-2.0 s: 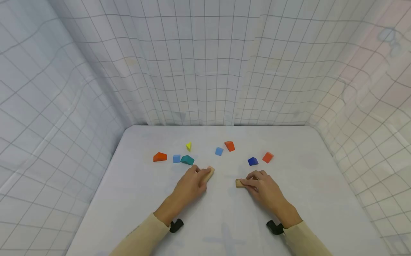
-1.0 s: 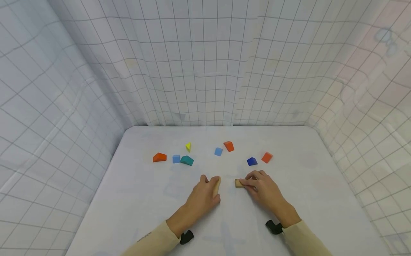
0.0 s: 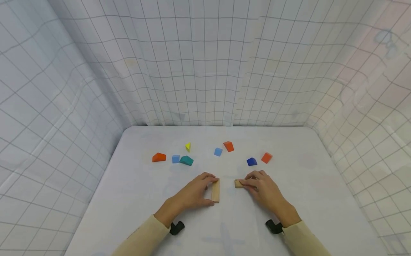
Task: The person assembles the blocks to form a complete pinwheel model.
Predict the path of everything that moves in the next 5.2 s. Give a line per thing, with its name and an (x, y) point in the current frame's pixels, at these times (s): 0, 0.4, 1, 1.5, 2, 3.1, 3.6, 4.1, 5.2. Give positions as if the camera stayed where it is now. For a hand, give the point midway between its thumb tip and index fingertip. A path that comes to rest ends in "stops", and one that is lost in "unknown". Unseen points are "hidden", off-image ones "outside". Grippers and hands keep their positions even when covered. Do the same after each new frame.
wooden rectangular plank: (245, 183) (245, 183) (245, 183) (245, 184) (245, 183) (245, 184) (244, 183) (241, 179) (226, 169)
right hand: (236, 184) (236, 184) (236, 185) (237, 182) (234, 183) (235, 185) (234, 184) (232, 180) (218, 171)

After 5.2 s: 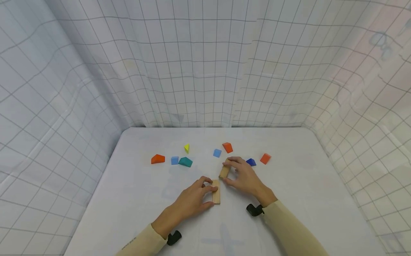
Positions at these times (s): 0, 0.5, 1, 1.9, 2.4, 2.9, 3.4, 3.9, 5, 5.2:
wooden rectangular plank: (225, 170) (220, 169) (217, 169) stops
right hand: (217, 172) (212, 171) (209, 171) (208, 171) (208, 172) (209, 173) (208, 172) (211, 165) (210, 153) (210, 153)

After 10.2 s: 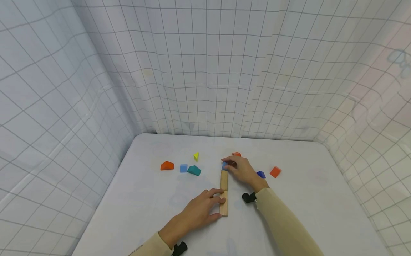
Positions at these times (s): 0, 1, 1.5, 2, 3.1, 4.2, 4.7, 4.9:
right hand: (216, 164) (216, 160) (217, 160) (217, 162) (216, 163) (226, 162) (240, 164) (246, 165)

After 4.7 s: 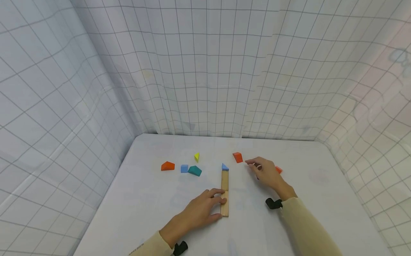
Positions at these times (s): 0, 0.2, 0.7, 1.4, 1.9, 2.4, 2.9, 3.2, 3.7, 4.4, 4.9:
red-orange triangular block: (278, 171) (279, 170) (280, 169) (282, 170) (282, 168) (276, 164) (262, 163) (254, 164) (244, 163) (237, 165) (234, 164)
right hand: (241, 164) (247, 165) (263, 166) (269, 172) (268, 168) (264, 163) (252, 164) (245, 164) (236, 163) (231, 163) (228, 161)

